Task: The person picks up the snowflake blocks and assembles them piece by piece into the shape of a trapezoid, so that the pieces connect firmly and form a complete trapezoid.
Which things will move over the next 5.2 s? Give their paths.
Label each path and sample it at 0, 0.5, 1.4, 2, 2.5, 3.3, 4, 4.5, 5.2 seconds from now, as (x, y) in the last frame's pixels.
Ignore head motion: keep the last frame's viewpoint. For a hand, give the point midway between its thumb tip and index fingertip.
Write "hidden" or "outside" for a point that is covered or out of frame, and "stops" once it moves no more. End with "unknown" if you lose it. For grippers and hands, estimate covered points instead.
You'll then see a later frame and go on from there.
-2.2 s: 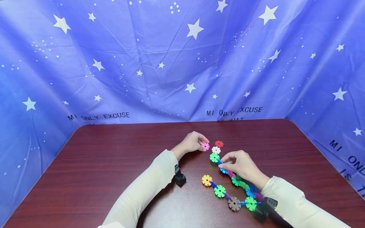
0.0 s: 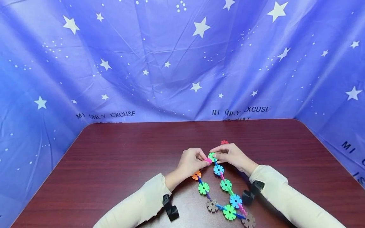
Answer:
multicolored snowflake block chain: (224, 189) (201, 190) (198, 192) (202, 194) (201, 198) (202, 198) (201, 197) (196, 192) (195, 189)
pink snowflake block: (208, 161) (210, 163) (210, 166) (213, 167) (212, 173) (213, 175) (212, 173) (209, 167) (208, 164)
white snowflake block: (222, 150) (222, 150) (222, 150) (222, 150) (222, 150) (223, 150) (207, 154) (195, 154) (198, 164)
left hand: (211, 163) (212, 166) (214, 169) (213, 164) (215, 149) (225, 150) (210, 156) (198, 155) (201, 163)
right hand: (215, 155) (221, 162) (222, 165) (223, 166) (223, 172) (223, 173) (223, 172) (219, 165) (219, 162)

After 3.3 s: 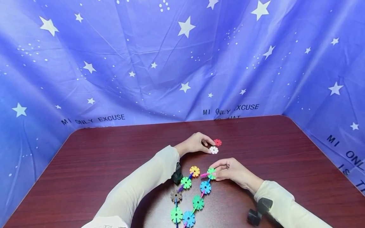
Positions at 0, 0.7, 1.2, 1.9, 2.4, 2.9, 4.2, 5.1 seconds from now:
multicolored snowflake block chain: (194, 200) (193, 199) (188, 194) (187, 191) (186, 191) (184, 191) (187, 194) (195, 201)
pink snowflake block: (204, 175) (204, 174) (200, 168) (199, 165) (200, 166) (200, 168) (204, 171) (211, 177)
white snowflake block: (214, 150) (198, 155) (185, 155) (189, 165) (192, 166) (192, 168) (196, 171) (202, 177)
left hand: (216, 150) (202, 156) (189, 156) (192, 164) (195, 164) (195, 166) (207, 143) (220, 141)
right hand: (214, 173) (214, 171) (210, 165) (210, 163) (209, 164) (210, 167) (214, 171) (220, 176)

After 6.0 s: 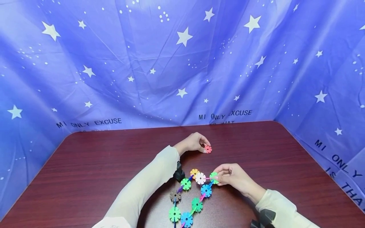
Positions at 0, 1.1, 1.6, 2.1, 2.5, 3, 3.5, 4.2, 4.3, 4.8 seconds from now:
multicolored snowflake block chain: (193, 203) (184, 197) (186, 198) (185, 198) (187, 199) (189, 199) (189, 198) (191, 198) stops
pink snowflake block: (208, 178) (199, 173) (202, 174) (205, 176) (207, 177) (209, 178) (209, 178) hidden hidden hidden
white snowflake block: (201, 179) (191, 173) (195, 174) (199, 176) (200, 177) (202, 177) stops
red snowflake block: (208, 149) (179, 169) (186, 173) (189, 173) (193, 174) (194, 175) stops
left hand: (211, 150) (181, 170) (187, 175) (191, 176) (194, 176) (196, 178) (193, 173) (197, 167) (198, 167) (192, 167)
right hand: (216, 178) (208, 173) (211, 175) (205, 177) (204, 175) (204, 174) (205, 174) (207, 175) (207, 175) (204, 174)

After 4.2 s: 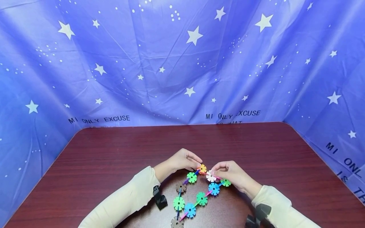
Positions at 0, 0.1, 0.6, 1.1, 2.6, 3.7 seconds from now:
multicolored snowflake block chain: (198, 196) (198, 197) (199, 196) (199, 196) (200, 199) (203, 163)
white snowflake block: (211, 176) (211, 176) (211, 174) (210, 174) (211, 176) (221, 157)
red snowflake block: (203, 174) (203, 174) (203, 172) (202, 171) (204, 173) (218, 150)
left hand: (204, 166) (204, 166) (199, 165) (194, 166) (200, 170) (185, 157)
right hand: (214, 174) (214, 174) (211, 173) (208, 174) (208, 174) (223, 153)

